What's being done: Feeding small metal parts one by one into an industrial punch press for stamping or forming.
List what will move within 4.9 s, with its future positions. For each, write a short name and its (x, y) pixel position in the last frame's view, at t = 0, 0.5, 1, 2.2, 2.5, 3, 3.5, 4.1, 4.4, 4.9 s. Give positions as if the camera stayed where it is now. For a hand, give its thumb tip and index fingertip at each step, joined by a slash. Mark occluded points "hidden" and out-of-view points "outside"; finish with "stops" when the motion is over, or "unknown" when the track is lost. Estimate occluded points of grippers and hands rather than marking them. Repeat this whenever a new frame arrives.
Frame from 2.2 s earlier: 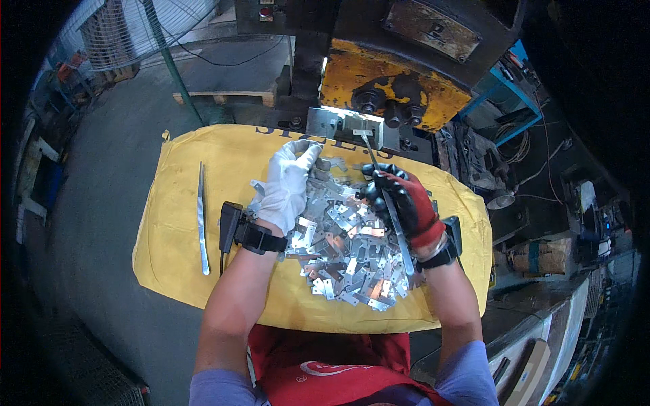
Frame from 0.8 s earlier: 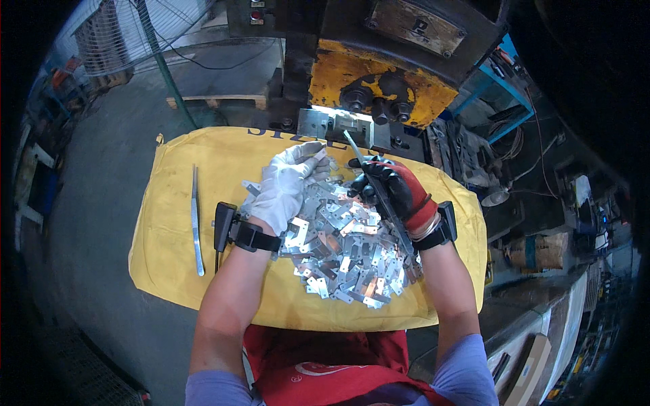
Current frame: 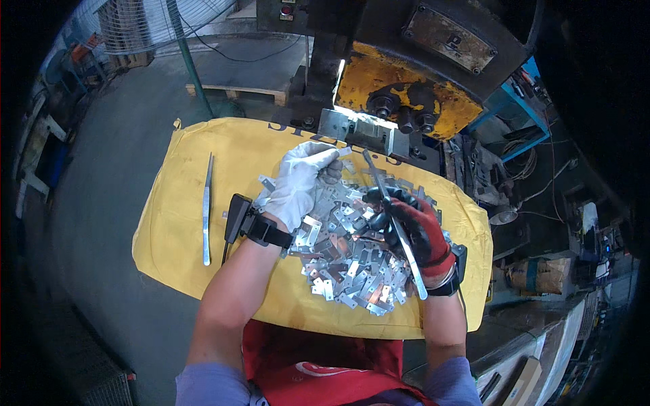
long steel tweezers: (395, 223) (385, 231) (391, 199) (400, 210) (399, 206) (415, 211) (426, 216) (423, 219) (411, 225) (410, 218)
small flat metal plate: (343, 151) (349, 159) (369, 130) hidden hidden hidden hidden hidden hidden hidden
small flat metal plate: hidden hidden hidden hidden hidden hidden hidden (359, 172) (362, 182) (381, 208)
left hand: (333, 152)/(335, 152) (336, 153)/(338, 152) (333, 151)/(340, 151) (322, 147)/(329, 147) (317, 141)/(324, 141) (319, 144)/(321, 141) (340, 164)/(337, 153) (350, 179)/(349, 169) (358, 191)/(364, 184) (365, 211)/(375, 208)
right hand: (395, 199)/(379, 196) (382, 211)/(368, 207) (387, 165)/(371, 165) (409, 182)/(382, 181) (398, 183)/(378, 179) (421, 174)/(398, 166) (433, 192)/(412, 185) (428, 200)/(409, 190) (409, 205)/(396, 199) (402, 215)/(396, 211)

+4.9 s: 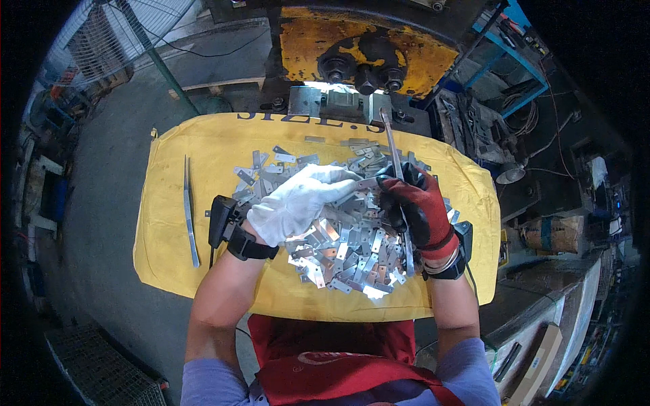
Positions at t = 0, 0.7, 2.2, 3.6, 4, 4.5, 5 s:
long steel tweezers: (400, 190) (390, 206) (390, 175) (376, 181) (381, 177) (390, 178) (367, 202)
small flat metal plate: (367, 183) (332, 143) hidden hidden hidden hidden hidden
small flat metal plate: hidden hidden (319, 148) (331, 148) (347, 165) (329, 148) (309, 130)
left hand: (350, 188)/(361, 183) (331, 148)/(331, 144) (319, 148)/(322, 133) (332, 155)/(336, 147) (337, 159)/(344, 161) (341, 153)/(341, 153) (302, 124)/(307, 125)
right hand: (390, 188)/(384, 184) (393, 191)/(375, 184) (394, 143)/(367, 144) (356, 156)/(354, 159) (366, 172)/(363, 166) (373, 171)/(366, 158) (363, 183)/(343, 180)

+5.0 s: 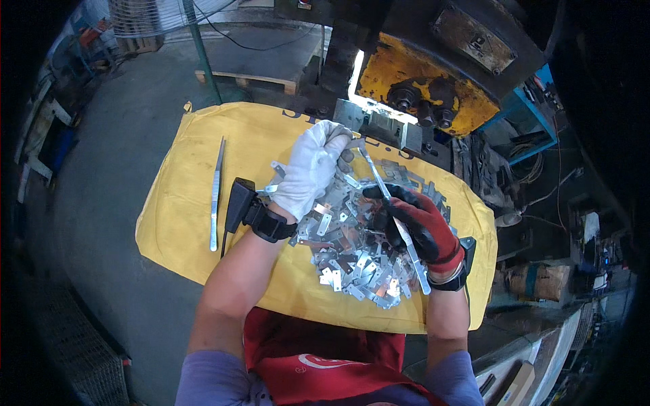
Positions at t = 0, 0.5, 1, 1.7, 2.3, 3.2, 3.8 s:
long steel tweezers: (395, 218) (406, 205) (395, 192) (419, 209) (408, 181) (400, 219) (402, 187)
small flat metal plate: (354, 143) (384, 130) (384, 125) hidden hidden hidden hidden
small flat metal plate: hidden hidden hidden hidden (358, 146) (362, 145) (386, 120)
right hand: (395, 201)/(376, 195) (405, 179)/(388, 173) (398, 156)/(379, 153) (426, 178)/(403, 171) (412, 153)/(390, 151) (397, 193)/(380, 188) (407, 153)/(386, 152)

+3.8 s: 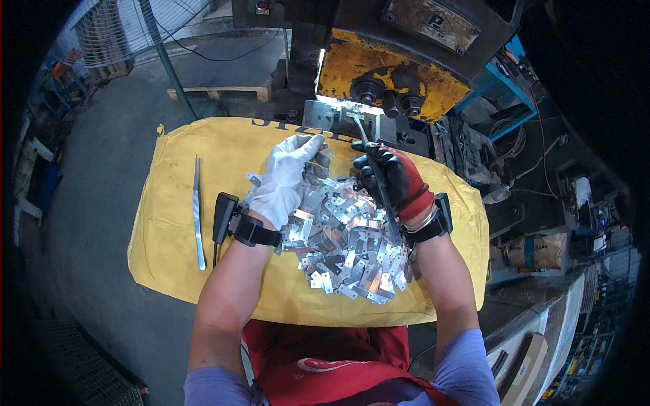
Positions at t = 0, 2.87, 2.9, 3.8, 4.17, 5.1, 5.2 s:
long steel tweezers: (380, 181) (500, 318) (502, 327) (495, 298) (459, 272) (429, 216) (426, 206)
left hand: (317, 137)/(321, 145) (270, 342)/(275, 344) (284, 343)/(289, 345) (366, 332)/(374, 335) (389, 308)/(397, 304) (339, 217)/(333, 189) (339, 205)/(331, 180)
right hand: (380, 146)/(359, 148) (490, 297)/(473, 280) (491, 307)/(476, 290) (488, 282)/(477, 276) (471, 237)/(444, 214) (445, 192)/(409, 179) (441, 182)/(404, 166)

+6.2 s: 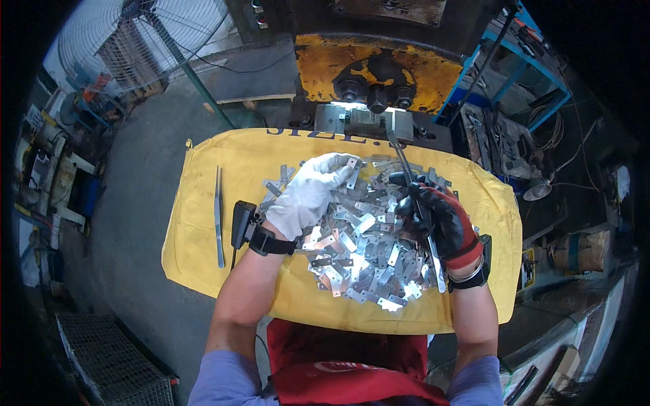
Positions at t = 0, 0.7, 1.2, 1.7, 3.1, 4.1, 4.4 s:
long steel tweezers: (419, 208) (398, 224) (397, 230) (398, 225) (404, 196) (422, 203) (415, 197)
small flat metal plate: (351, 164) (348, 154) (347, 157) (353, 161) (368, 127) hidden hidden
left hand: (352, 169)/(357, 164) (342, 157)/(346, 152) (341, 161)/(345, 158) (340, 153)/(345, 152) (333, 148)/(338, 152) (336, 154)/(339, 156) (337, 154)/(340, 154)
right hand: (423, 192)/(405, 182) (400, 215)/(386, 206) (396, 222)/(383, 213) (397, 230)/(381, 208) (402, 174)/(385, 179) (424, 177)/(399, 175) (415, 170)/(395, 171)

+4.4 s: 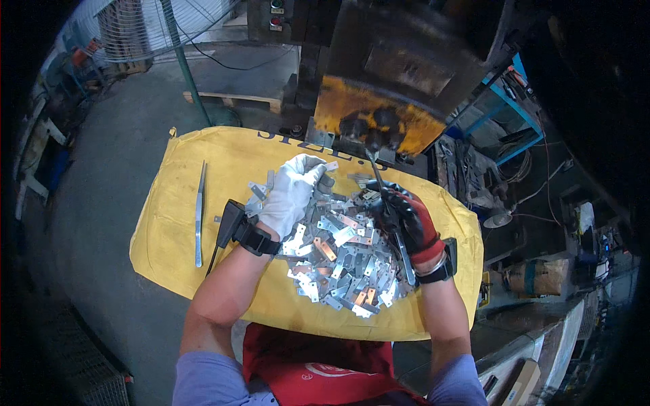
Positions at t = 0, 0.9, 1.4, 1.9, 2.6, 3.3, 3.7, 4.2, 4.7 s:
long steel tweezers: (393, 215) (369, 228) (381, 222) (381, 199) (388, 212) (427, 212) (428, 208) (431, 210) (447, 216)
small flat metal plate: (331, 166) (329, 158) (357, 158) (353, 132) hidden hidden hidden hidden hidden
left hand: (324, 167)/(327, 167) (319, 159)/(322, 162) (320, 156)/(324, 164) (321, 157)/(323, 162) (320, 157)/(322, 162) (330, 166)/(333, 166) (317, 150)/(325, 139) (305, 152)/(304, 137) (312, 152)/(312, 135)
right hand: (397, 191)/(377, 190) (371, 211)/(357, 204) (376, 193)/(360, 190) (382, 170)/(363, 169) (392, 189)/(371, 185) (434, 185)/(414, 176) (417, 182)/(430, 172) (423, 185)/(434, 169) (451, 197)/(445, 183)

